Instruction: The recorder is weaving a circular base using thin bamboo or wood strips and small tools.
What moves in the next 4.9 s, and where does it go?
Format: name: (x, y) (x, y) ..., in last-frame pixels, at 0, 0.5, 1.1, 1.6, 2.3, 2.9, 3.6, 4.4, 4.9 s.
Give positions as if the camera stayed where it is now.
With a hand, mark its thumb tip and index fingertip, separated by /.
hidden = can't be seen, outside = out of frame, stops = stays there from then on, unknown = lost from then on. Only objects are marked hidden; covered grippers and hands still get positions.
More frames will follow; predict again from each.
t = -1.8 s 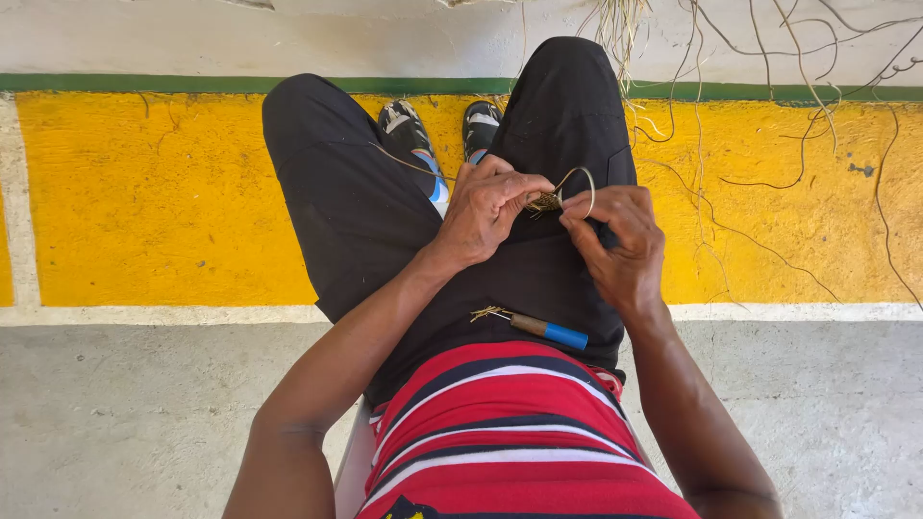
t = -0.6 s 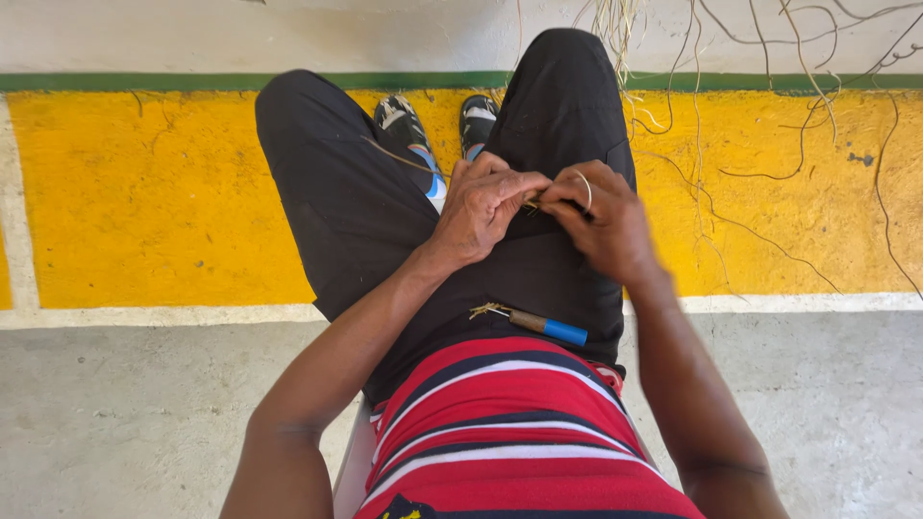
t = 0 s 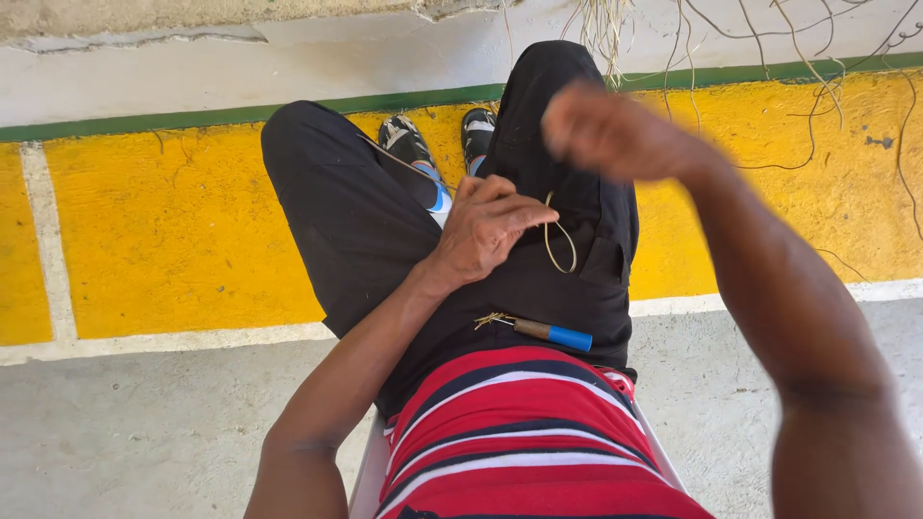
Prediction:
small round woven base: (537, 222) (538, 222) (531, 216) (512, 217) (525, 211) stops
thin bamboo weaving strip: (567, 270) (565, 264) (565, 207) (563, 212) (533, 209) (571, 175) (555, 164) (554, 163) (542, 181)
left hand: (531, 228)/(553, 216) (529, 227)/(552, 215) (520, 217)/(529, 203) (507, 222)/(474, 213) (517, 211)/(525, 202) (519, 201)/(523, 195) (518, 195)/(518, 187) (520, 196)/(520, 187) (517, 201)/(523, 195)
right hand: (578, 144)/(562, 136) (559, 191)/(553, 186) (539, 229)/(541, 212) (536, 226)/(538, 214) (538, 184)/(536, 179) (617, 156)/(612, 171) (544, 216)/(547, 212) (539, 204)/(550, 199) (536, 184)/(538, 179)

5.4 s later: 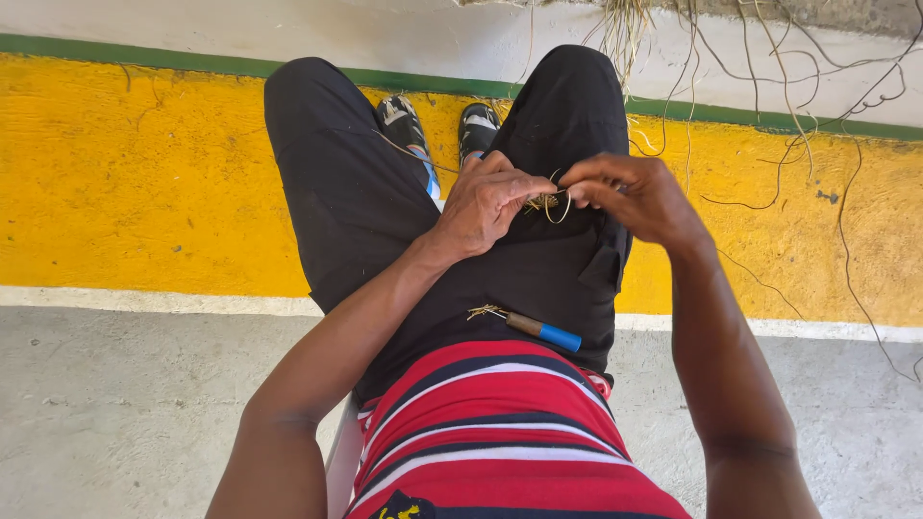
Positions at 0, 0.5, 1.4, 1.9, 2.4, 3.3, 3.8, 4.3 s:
thin bamboo weaving strip: (557, 221) (557, 156) (573, 155) (574, 167) (570, 187) (558, 250) (594, 185) (603, 207)
right hand: (573, 188)/(566, 183) (574, 123)/(570, 126) (567, 218)/(583, 194) (557, 198)/(565, 195) (550, 203)/(557, 194) (558, 207)/(550, 197) (562, 175)/(554, 169) (581, 183)/(576, 173)

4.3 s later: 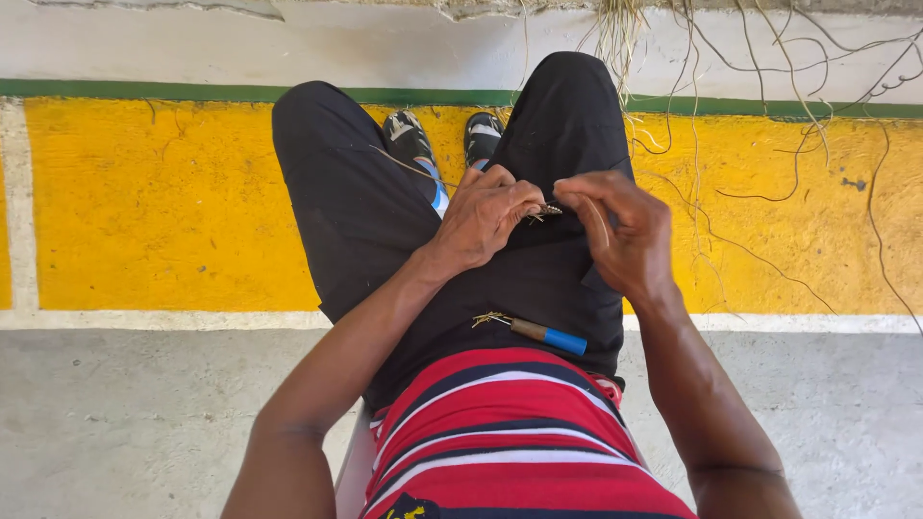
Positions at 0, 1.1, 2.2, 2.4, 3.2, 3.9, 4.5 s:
thin bamboo weaving strip: (596, 211) (569, 183) (559, 217) (558, 247) (556, 162) (558, 195) (558, 190)
right hand: (573, 188)/(567, 179) (550, 216)/(553, 209) (566, 210)/(563, 200) (550, 196)/(544, 189) (553, 178)/(556, 189) (552, 233)/(554, 221) (546, 218)/(553, 208)

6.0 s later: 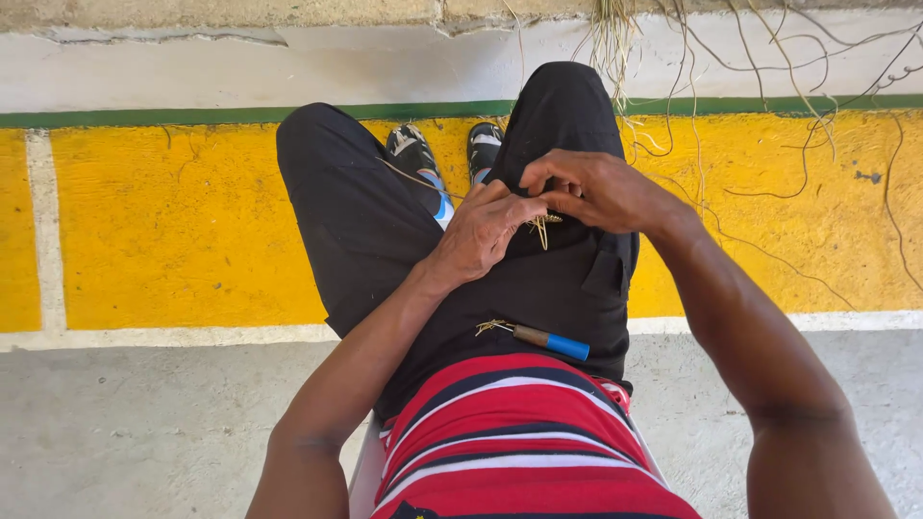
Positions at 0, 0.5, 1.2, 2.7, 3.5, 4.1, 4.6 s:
small round woven base: (544, 218) (541, 216) (522, 218) (538, 206) (530, 207) (531, 208) (542, 216)
thin bamboo weaving strip: (544, 241) (542, 164) (556, 206) (565, 213) (557, 195) (555, 198) (548, 230)
left hand: (526, 223)/(544, 207) (522, 217)/(542, 203) (518, 229)/(494, 219) (526, 206)/(542, 189) (527, 203)/(540, 187) (523, 205)/(541, 188) (526, 219)/(549, 203)
right hand: (540, 202)/(533, 189) (580, 170)/(585, 146) (545, 231)/(545, 219) (598, 233)/(587, 226) (544, 214)/(549, 207) (542, 208)/(550, 201) (547, 193)/(540, 185)

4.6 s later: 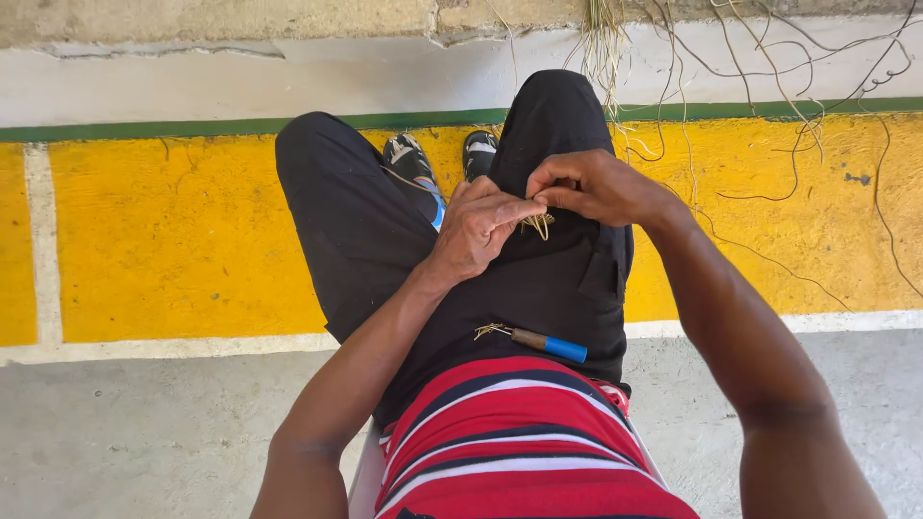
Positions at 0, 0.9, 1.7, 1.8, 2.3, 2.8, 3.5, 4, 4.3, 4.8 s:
thin bamboo weaving strip: (544, 234) (534, 187) (555, 209) (562, 201) (556, 200) (547, 207) (539, 199) (540, 195) (551, 199) (557, 186)
left hand: (522, 223)/(544, 206) (527, 215)/(526, 211) (525, 221)/(544, 199) (528, 217)/(542, 197) (528, 214)/(543, 193) (528, 215)/(540, 197) (532, 236)/(554, 220) (509, 230)/(525, 215) (505, 227)/(512, 211) (519, 218)/(527, 208)
right hand: (542, 197)/(535, 189) (524, 159)/(548, 168) (553, 242)/(554, 231) (559, 225)/(563, 211) (550, 218)/(557, 208) (545, 219)/(552, 211) (546, 197)/(540, 194) (537, 239)/(536, 227) (541, 238)/(541, 224) (545, 222)/(544, 206)

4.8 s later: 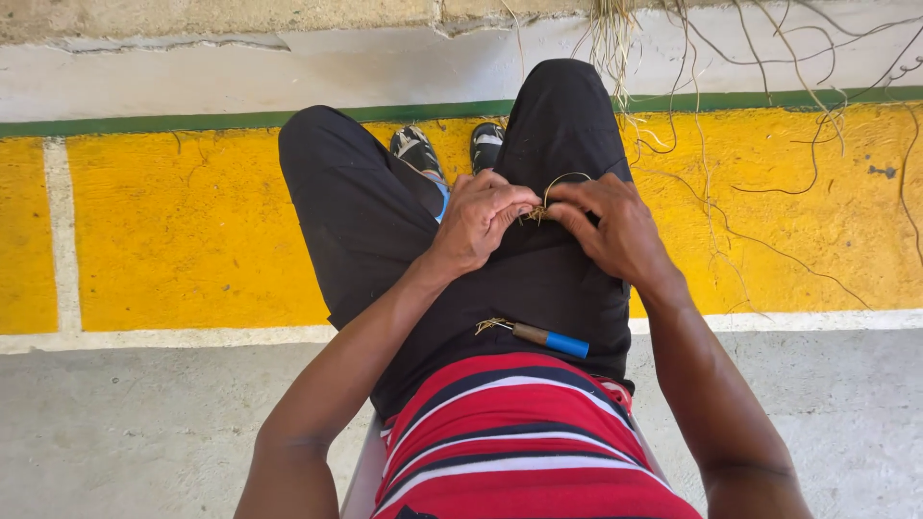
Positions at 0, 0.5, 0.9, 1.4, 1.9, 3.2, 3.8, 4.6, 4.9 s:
thin bamboo weaving strip: (567, 176) (570, 173) (549, 200) (549, 201) (543, 191) hidden hidden hidden hidden
right hand: (554, 213)/(553, 197) (566, 189)/(566, 206) (551, 226)/(557, 213) (559, 221)/(562, 213) (546, 214)/(554, 211) (518, 175)/(548, 179) (553, 215)/(551, 202) (545, 211)/(554, 208) (552, 190)/(553, 183)

